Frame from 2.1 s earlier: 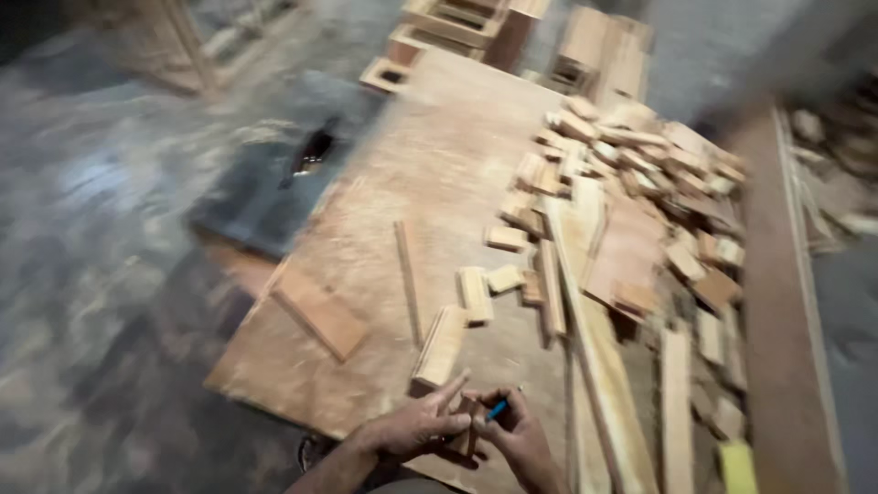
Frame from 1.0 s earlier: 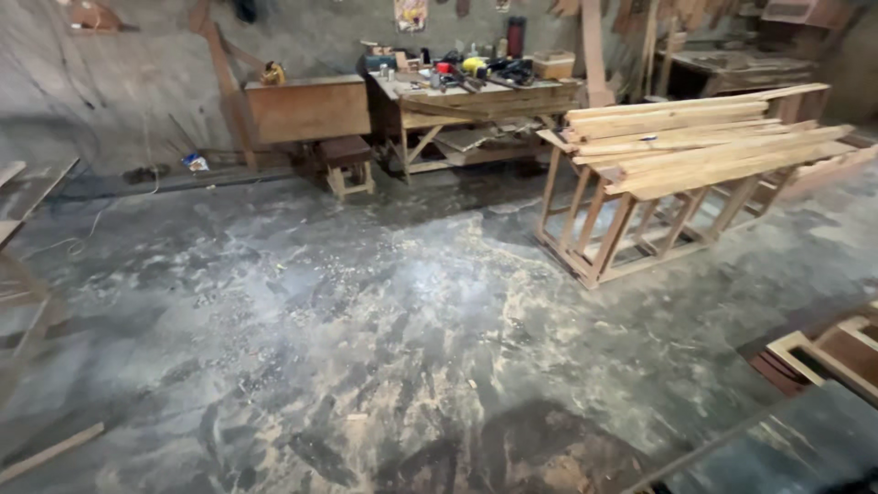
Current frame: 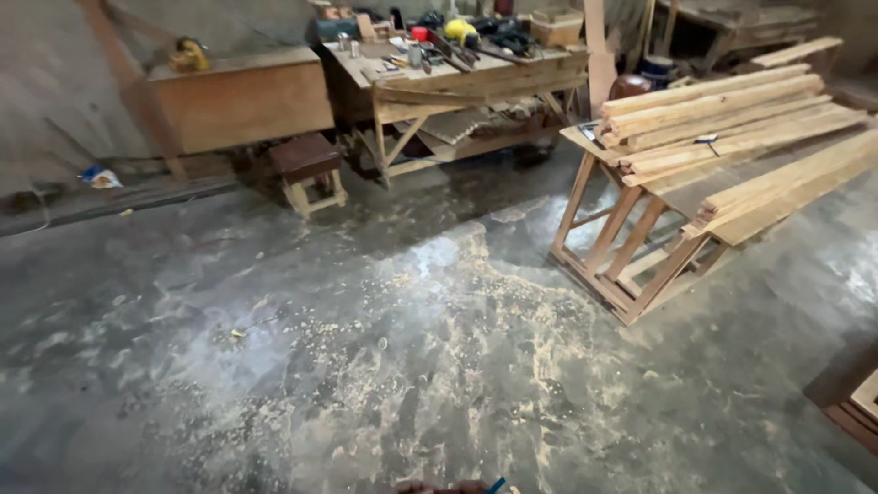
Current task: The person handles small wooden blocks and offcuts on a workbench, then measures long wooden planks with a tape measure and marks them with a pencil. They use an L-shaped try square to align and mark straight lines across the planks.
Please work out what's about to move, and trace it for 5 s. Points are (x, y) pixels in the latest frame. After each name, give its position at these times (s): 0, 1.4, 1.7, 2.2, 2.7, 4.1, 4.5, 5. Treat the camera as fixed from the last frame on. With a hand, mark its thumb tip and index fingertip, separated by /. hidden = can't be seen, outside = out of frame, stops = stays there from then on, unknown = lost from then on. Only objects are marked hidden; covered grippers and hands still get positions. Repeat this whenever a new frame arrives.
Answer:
blue pencil: (495, 486) (510, 152) (534, 105) (569, 60) (583, 54) (680, 64) (713, 55) (753, 56)
small wooden block: hidden (478, 154) (510, 109) (548, 58) (566, 49) (670, 60) (701, 62) (745, 60)
right hand: (439, 491)/(440, 475) (486, 157)/(487, 146) (512, 110)/(515, 98) (548, 68)/(553, 58) (565, 59)/(575, 52) (666, 66)/(676, 60) (701, 58)/(711, 50) (740, 58)/(751, 53)

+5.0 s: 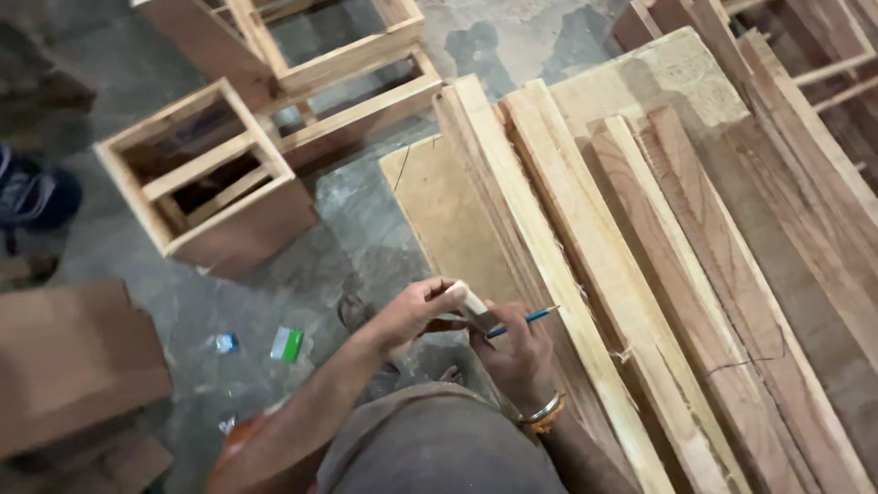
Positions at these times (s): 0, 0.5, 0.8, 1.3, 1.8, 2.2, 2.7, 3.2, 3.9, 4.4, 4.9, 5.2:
blue pencil: (521, 321) (481, 213) (486, 199) (495, 177) (467, 163) (467, 168) (466, 170) (471, 172) (467, 170) (455, 174) (454, 167) (455, 166)
small wooden block: (475, 309) (452, 181) (509, 164) (493, 148) (481, 142) (481, 147) (480, 151) (482, 152) (473, 153) stops
left hand: (458, 293)/(462, 297) (451, 191)/(447, 194) (468, 150)/(482, 151) (496, 128)/(514, 129) (484, 154)/(495, 168) (478, 147)/(492, 165) (477, 147)/(493, 166) (500, 141)/(513, 154) (477, 147)/(479, 150) stops
right hand: (473, 331)/(487, 307) (440, 197)/(465, 194) (508, 176)/(503, 179) (478, 147)/(498, 162) (464, 137)/(480, 150) (464, 144)/(482, 155) (463, 147)/(481, 159) (462, 150)/(481, 158) (463, 149)/(481, 157) (449, 151)/(476, 161) (459, 144)/(474, 156) (458, 143)/(474, 155)

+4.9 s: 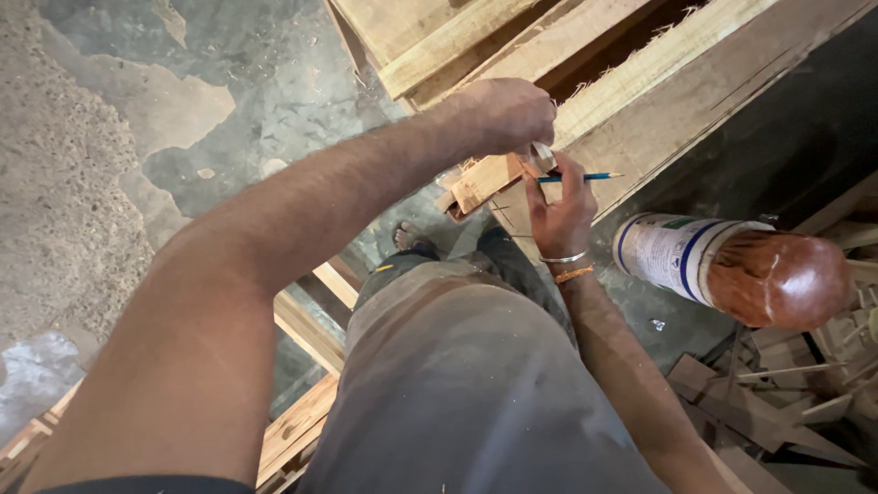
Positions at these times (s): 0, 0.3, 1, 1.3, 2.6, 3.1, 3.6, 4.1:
blue pencil: (578, 177) (577, 176) (579, 176) (580, 174) (551, 162) (554, 154) (550, 154) (553, 161)
small wooden block: (538, 159) (538, 159) (540, 155) (540, 156) (508, 167) stops
left hand: (524, 143)/(534, 146) (525, 146)/(533, 146) (526, 147)/(537, 130) (524, 143)/(529, 134) (495, 166)/(506, 152) stops
right hand: (527, 177)/(553, 153) (528, 178)/(554, 154) (532, 174)/(553, 149) (532, 172)/(552, 147) (539, 160)/(534, 151) (544, 158)/(536, 147) (540, 158)/(532, 146) (542, 165)/(536, 157)

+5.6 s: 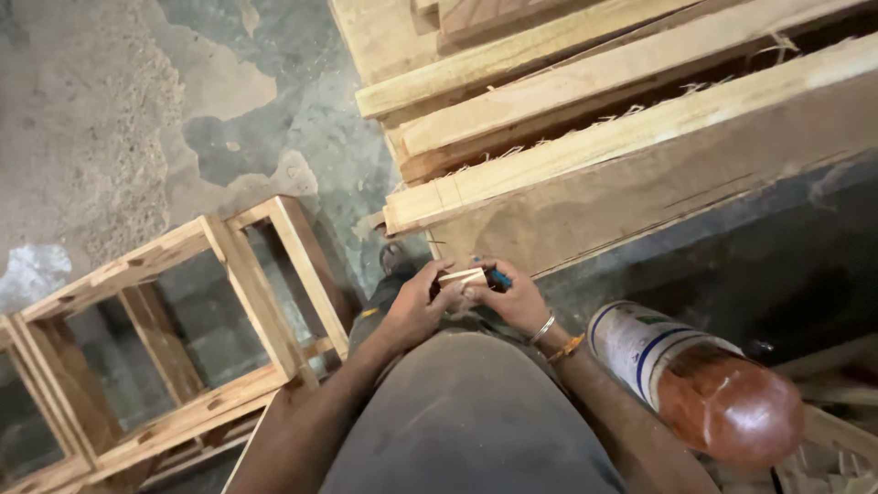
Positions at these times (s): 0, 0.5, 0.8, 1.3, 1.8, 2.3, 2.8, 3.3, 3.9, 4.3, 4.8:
blue pencil: (497, 277) (521, 318) (582, 301) (779, 334) (864, 351) outside outside outside outside outside outside
small wooden block: (462, 280) (486, 300) (535, 313) (721, 335) (825, 330) outside outside hidden hidden hidden hidden
left hand: (457, 287)/(451, 264) (475, 305)/(476, 286) (523, 305)/(523, 285) (706, 331)/(720, 302) (798, 327)/(811, 316) outside outside outside outside outside outside
right hand: (471, 291)/(472, 269) (492, 318)/(507, 298) (537, 341)/(565, 309) (727, 362)/(760, 331) (829, 347)/(859, 339) outside outside outside outside outside outside

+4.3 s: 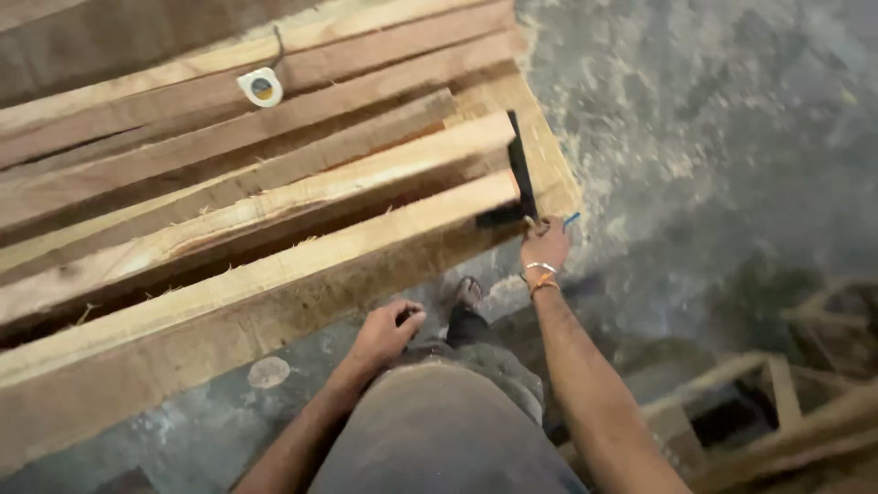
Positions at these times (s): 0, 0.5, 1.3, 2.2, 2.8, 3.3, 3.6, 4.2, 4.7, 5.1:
blue pencil: (565, 221) (573, 208) (348, 331) (126, 372) outside outside outside outside outside outside
black L-shaped try square: (520, 185) (527, 176) (262, 349) outside outside outside outside outside outside outside
left hand: (422, 318)/(421, 313) (459, 315)/(455, 307) (313, 424)/(275, 403) outside outside outside outside outside outside outside
right hand: (527, 224)/(543, 216) (519, 205)/(539, 206) (326, 346)/(330, 327) (113, 384)/(125, 388) outside outside outside outside outside outside

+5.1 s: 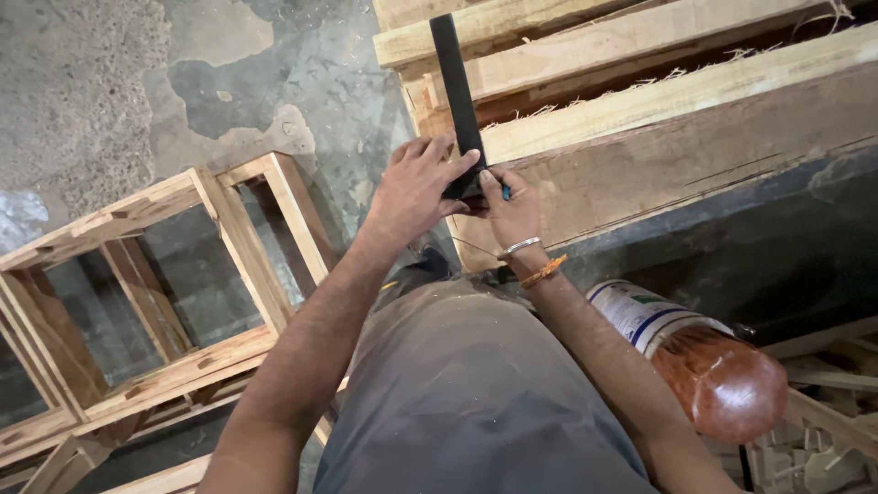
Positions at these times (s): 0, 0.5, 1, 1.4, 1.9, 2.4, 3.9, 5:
blue pencil: (506, 191) (519, 189) (509, 197) (500, 171) (506, 163) (507, 154) hidden hidden
black L-shaped try square: (461, 114) (463, 112) (461, 111) (461, 109) (460, 113) (461, 111) (555, 138) (517, 139)
left hand: (458, 211)/(475, 154) (458, 195)/(474, 152) (462, 195)/(475, 152) (460, 194)/(474, 150) (459, 197)/(473, 154) (461, 198)/(475, 155) (480, 120)/(471, 127) (471, 123)/(462, 123)
right hand: (486, 174)/(475, 174) (509, 168)/(491, 170) (500, 190)/(499, 170) (491, 164)/(489, 145) (495, 159)/(493, 147) (498, 150)/(495, 136) (551, 184)/(537, 191) (516, 184)/(500, 184)

